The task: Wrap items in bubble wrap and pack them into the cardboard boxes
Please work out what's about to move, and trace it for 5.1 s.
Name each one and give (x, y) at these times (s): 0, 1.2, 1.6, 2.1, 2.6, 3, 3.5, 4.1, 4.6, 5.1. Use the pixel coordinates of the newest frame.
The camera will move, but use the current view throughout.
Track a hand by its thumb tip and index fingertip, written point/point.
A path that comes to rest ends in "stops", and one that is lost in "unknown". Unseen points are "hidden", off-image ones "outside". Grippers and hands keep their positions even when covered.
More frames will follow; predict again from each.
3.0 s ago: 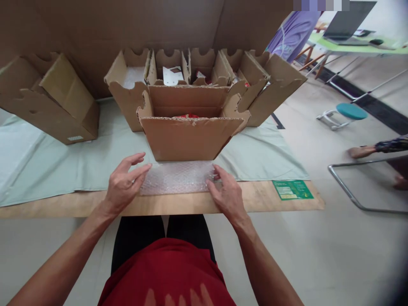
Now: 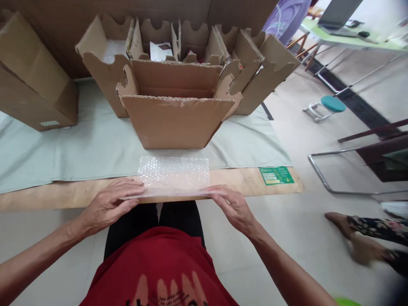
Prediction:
small bubble wrap sheet: (174, 179) (175, 175) (170, 186) (129, 173) (116, 164) (117, 162) (118, 168) (124, 176) (143, 183) (253, 46)
left hand: (135, 199)/(146, 191) (141, 176)/(142, 163) (140, 176)/(145, 163) (109, 143)/(113, 128) (110, 181)/(119, 176) (107, 172)/(103, 159) (115, 186)/(115, 173) (113, 176)/(111, 165) (138, 186)/(145, 182) (164, 109)/(171, 91)
right hand: (213, 195)/(203, 196) (200, 174)/(202, 175) (205, 187)/(207, 190) (140, 193)/(136, 179) (125, 178)/(124, 166) (134, 181)/(121, 170) (128, 175)/(124, 177) (130, 176)/(130, 168) (145, 194)/(147, 163) (283, 41)/(291, 21)

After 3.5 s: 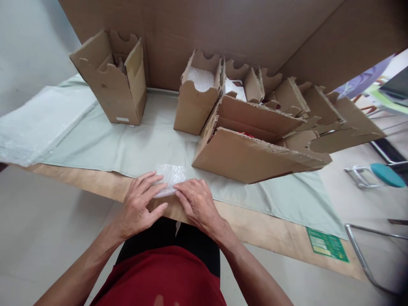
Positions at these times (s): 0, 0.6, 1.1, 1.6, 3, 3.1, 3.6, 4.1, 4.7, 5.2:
small bubble wrap sheet: (170, 180) (168, 187) (198, 209) outside (280, 149) (280, 157) (257, 148) (261, 174) (212, 164) (183, 170)
cardboard box with red snack packets: (253, 143) (253, 143) (253, 143) (253, 143) (255, 151) (255, 161) (223, 156) (227, 175) (180, 165) (165, 154)
left hand: (163, 198)/(168, 186) (161, 186)/(160, 173) (191, 210)/(196, 207) (260, 154)/(275, 140) (231, 150)/(218, 133) (226, 164)/(213, 147) (185, 173)/(171, 151) (176, 197)/(164, 173) (139, 170)/(136, 155) (140, 174)/(128, 152)
right hand: (177, 191)/(170, 190) (173, 189)/(173, 181) (204, 225)/(208, 190) outside (286, 168)/(278, 157) (289, 181)/(280, 169) (274, 184)/(265, 164) (275, 211)/(267, 188) (211, 201)/(224, 172) (193, 183)/(194, 167)

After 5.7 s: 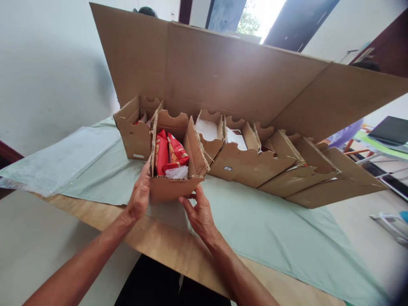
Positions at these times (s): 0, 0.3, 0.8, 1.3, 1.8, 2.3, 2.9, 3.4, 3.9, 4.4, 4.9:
large bubble wrap sheet: hidden hidden hidden hidden (54, 154) (51, 155) (196, 207) (217, 219) (221, 223) (240, 242) (233, 238)
cardboard box with red snack packets: (175, 160) (171, 146) (174, 138) (174, 135) stops
left hand: (147, 177)/(156, 160) (147, 148)/(159, 147) (163, 158)/(162, 152) (166, 169)/(164, 159) (87, 188)/(90, 181) (55, 169)/(55, 174) (196, 220)/(197, 207) (186, 215)/(183, 218) (198, 226)/(195, 214) (196, 200)/(198, 193) (235, 244)/(240, 217)
right hand: (181, 196)/(184, 178) (181, 178)/(182, 164) (182, 188)/(178, 187) (183, 186)/(179, 186) (180, 184)/(177, 186) (180, 184)/(177, 185) (227, 214)/(222, 203) (241, 233)/(235, 226) (250, 226)/(242, 230) (273, 211)/(273, 216) (242, 224)/(238, 206)

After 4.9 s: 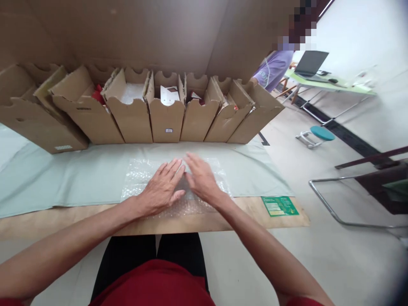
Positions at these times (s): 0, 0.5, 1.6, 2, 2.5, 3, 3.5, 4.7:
large bubble wrap sheet: (178, 185) (181, 187) (177, 184) (177, 187) (182, 182) (183, 177) (183, 177) (161, 184)
left hand: (182, 189)/(184, 166) (144, 184)/(139, 163) (135, 184)/(132, 165) (148, 226)/(154, 200) (139, 181)/(137, 184) (143, 175)/(139, 177) (142, 174)/(139, 167) (153, 203)/(155, 187)
right hand: (188, 172)/(183, 158) (217, 172)/(223, 158) (224, 182)/(225, 170) (226, 208)/(218, 205) (231, 191)/(233, 178) (228, 181)/(227, 182) (227, 180)/(226, 180) (177, 186)/(171, 179)

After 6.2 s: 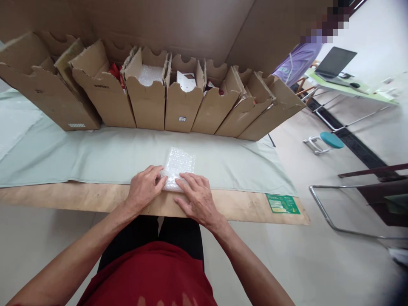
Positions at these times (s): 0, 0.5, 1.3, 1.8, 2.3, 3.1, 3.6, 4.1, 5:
large bubble wrap sheet: (178, 169) (171, 196) (180, 194) (184, 206) (189, 187) (106, 176) (89, 173) (139, 151) (203, 147)
cardboard box with red and white snack packets: (50, 83) (50, 83) (50, 83) (47, 98) (50, 156) (59, 161) (60, 156) (122, 152) (182, 161)
left hand: (164, 176)/(164, 169) (166, 187)/(160, 176) (76, 125)/(62, 101) (24, 112)/(37, 110) (68, 199)/(88, 189) (111, 218)/(116, 191) unknown
right hand: (177, 194)/(173, 183) (179, 191)/(174, 192) (187, 176)/(188, 181) (193, 192)/(189, 187) (203, 177)/(204, 170) (112, 161)/(112, 173) (137, 140)/(121, 139) (164, 156)/(163, 134) (203, 180)/(208, 162)

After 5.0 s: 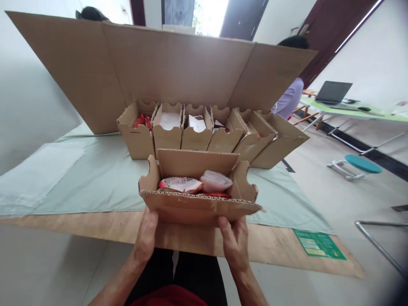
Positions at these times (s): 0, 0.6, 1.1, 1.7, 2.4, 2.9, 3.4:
large bubble wrap sheet: (216, 181) (257, 182) (253, 184) (197, 162) (198, 160) (156, 180) (96, 135)
cardboard box with red and white snack packets: (196, 191) (240, 193) (247, 194) (180, 169) (181, 168) (143, 179) (90, 139)
left hand: (155, 214)/(158, 196) (185, 215)/(173, 192) (193, 212)/(182, 186) (157, 184)/(150, 169) (150, 207)/(140, 185) (96, 180)/(104, 171) (66, 126)/(85, 130)
right hand: (218, 212)/(221, 194) (260, 217)/(263, 201) (257, 218)/(265, 203) (198, 191)/(205, 176) (207, 179)/(202, 166) (160, 207)/(163, 187) (99, 170)/(112, 146)

